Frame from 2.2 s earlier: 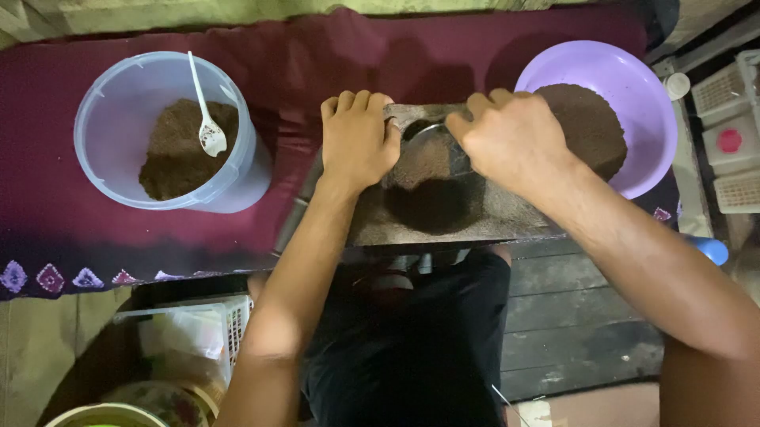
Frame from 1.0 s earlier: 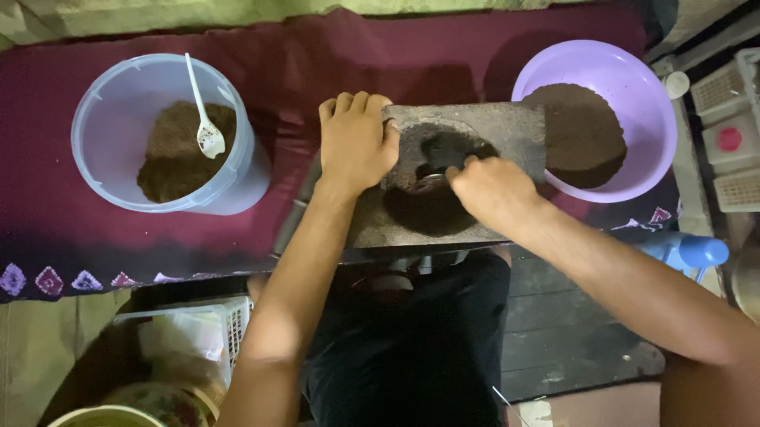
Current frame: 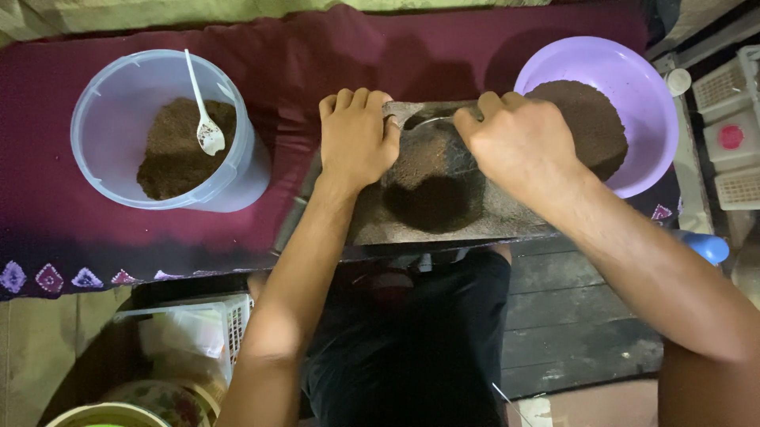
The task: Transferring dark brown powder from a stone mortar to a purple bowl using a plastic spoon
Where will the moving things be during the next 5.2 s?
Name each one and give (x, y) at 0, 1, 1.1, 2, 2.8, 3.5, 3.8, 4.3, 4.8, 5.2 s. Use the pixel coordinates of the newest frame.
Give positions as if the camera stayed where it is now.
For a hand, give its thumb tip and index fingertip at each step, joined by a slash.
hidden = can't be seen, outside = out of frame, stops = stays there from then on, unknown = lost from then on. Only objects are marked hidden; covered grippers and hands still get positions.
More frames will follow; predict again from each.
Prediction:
metal spoon: (446, 119) (448, 171) (452, 164) (440, 123) (451, 157) (430, 167) (441, 134) (437, 137) (421, 178) (436, 192)
right hand: (482, 125)/(481, 131) (476, 179)/(472, 180) (485, 173)/(482, 176) (472, 127)/(469, 127) (482, 177)/(482, 180) (459, 164)/(450, 164) (476, 146)/(467, 136) (460, 139)/(458, 141) (439, 184)/(434, 180) (457, 200)/(456, 204)

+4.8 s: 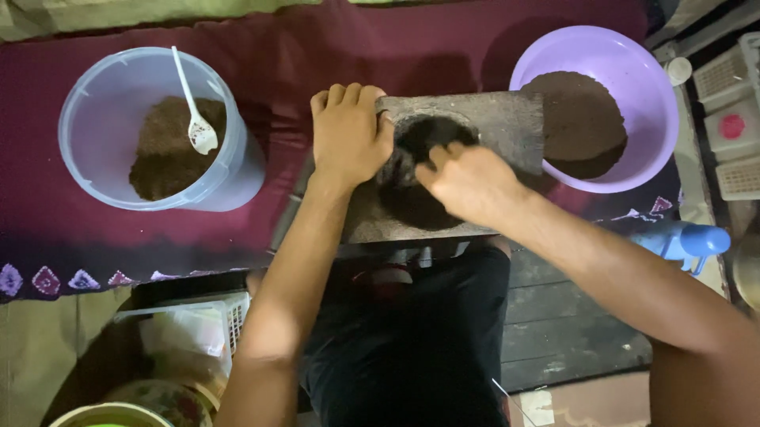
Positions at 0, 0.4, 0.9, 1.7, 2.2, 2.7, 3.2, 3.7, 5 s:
metal spoon: (417, 176) (433, 189) (445, 144) (443, 162) (442, 174) (448, 117) (451, 177) (428, 140) (441, 180)
right hand: (436, 182)/(431, 177) (454, 198)/(454, 202) (473, 158)/(473, 158) (472, 171)/(472, 171) (469, 179)/(474, 184) (485, 131)/(490, 144) (477, 185)/(484, 182) (461, 145)/(454, 142) (464, 190)/(467, 181)

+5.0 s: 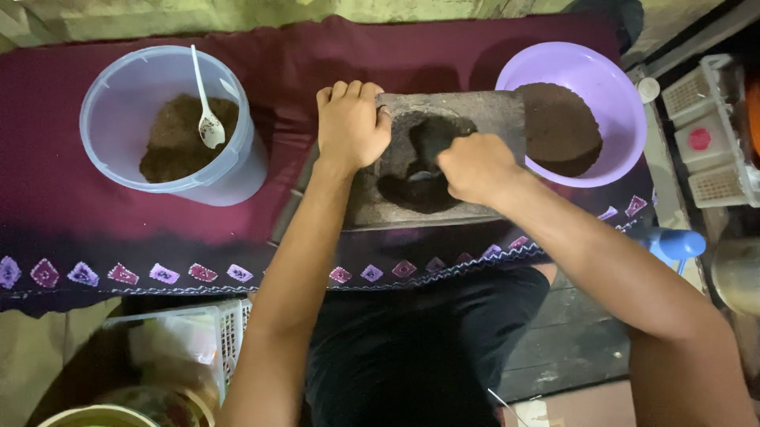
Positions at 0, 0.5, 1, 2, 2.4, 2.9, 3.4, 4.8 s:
metal spoon: (435, 173) (437, 178) (430, 168) (430, 167) (435, 118) (432, 164) (411, 165) (428, 105)
right hand: (455, 181)/(458, 174) (464, 180)/(462, 179) (463, 169)/(458, 168) (451, 165)/(451, 170) (459, 127)/(459, 137) (456, 170)/(456, 173) (435, 163)/(432, 163) (453, 106)/(457, 111)

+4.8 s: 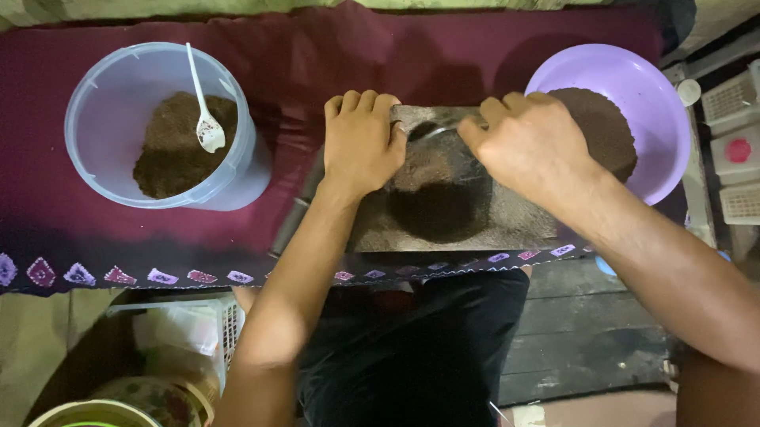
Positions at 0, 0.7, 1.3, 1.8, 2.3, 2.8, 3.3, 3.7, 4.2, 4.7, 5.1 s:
metal spoon: (452, 126) (428, 185) (460, 177) (484, 171) (489, 169) (536, 142) (680, 125) (663, 147) (644, 107) (584, 146) (468, 165)
left hand: (402, 132)/(394, 108) (401, 130)/(393, 108) (404, 131)/(397, 107) (400, 126)/(398, 105) (374, 79)/(381, 62) (414, 107)/(474, 86) (562, 42)/(610, 48) (625, 69)/(596, 99) (585, 94)/(593, 84) (461, 78)/(458, 67) (392, 122)/(390, 87)
right hand: (481, 130)/(485, 134) (452, 191)/(449, 187) (485, 191)/(491, 191) (511, 178)/(508, 179) (517, 171)/(499, 171) (573, 143)/(545, 142) (715, 138)/(692, 129) (689, 156)/(671, 148) (660, 134)/(656, 109) (619, 156)/(603, 144) (491, 170)/(493, 178)

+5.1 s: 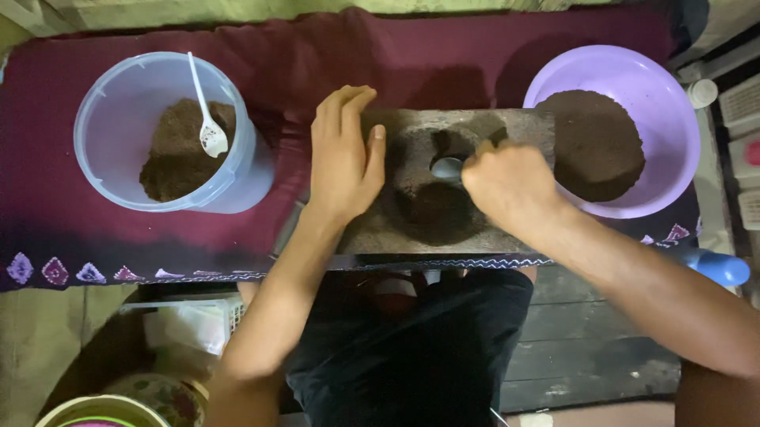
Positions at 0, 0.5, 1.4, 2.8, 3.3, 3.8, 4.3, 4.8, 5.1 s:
metal spoon: (460, 168) (462, 197) (500, 154) (632, 100) (621, 136) (447, 155) (454, 206) (477, 185) (476, 180)
left hand: (376, 126)/(374, 92) (377, 134)/(382, 109) (379, 119)/(434, 98) (614, 53)/(626, 62) (466, 83)/(470, 71) (386, 125)/(382, 94) (385, 124)/(384, 105) (379, 119)/(385, 105) (319, 98)/(345, 81)
right hand: (482, 174)/(484, 182) (482, 198)/(479, 207) (534, 153)/(520, 151) (647, 141)/(649, 117) (656, 155)/(640, 139) (484, 174)/(471, 165) (484, 204)/(471, 220) (504, 187)/(492, 188) (507, 182)/(495, 181)

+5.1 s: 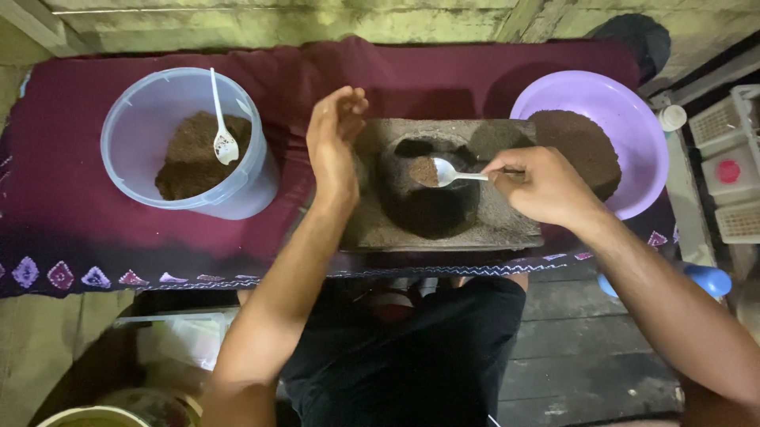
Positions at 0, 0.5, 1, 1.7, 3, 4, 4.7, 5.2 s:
metal spoon: (468, 176) (494, 154) (637, 149) (664, 138) (434, 194) (446, 154) (453, 196) (464, 186)
left hand: (327, 103)/(350, 90) (393, 129)/(446, 114) (521, 90)/(578, 90) (600, 112)/(607, 102) (396, 138)/(393, 118) (394, 138)/(392, 120) (396, 137)/(394, 119) (394, 131)/(396, 114)
right hand: (495, 176)/(484, 177) (523, 151)/(514, 156) (671, 157)/(649, 158) (684, 173)/(677, 155) (460, 204)/(452, 204) (485, 167)/(470, 163) (472, 200)/(478, 207) (487, 183)/(479, 191)

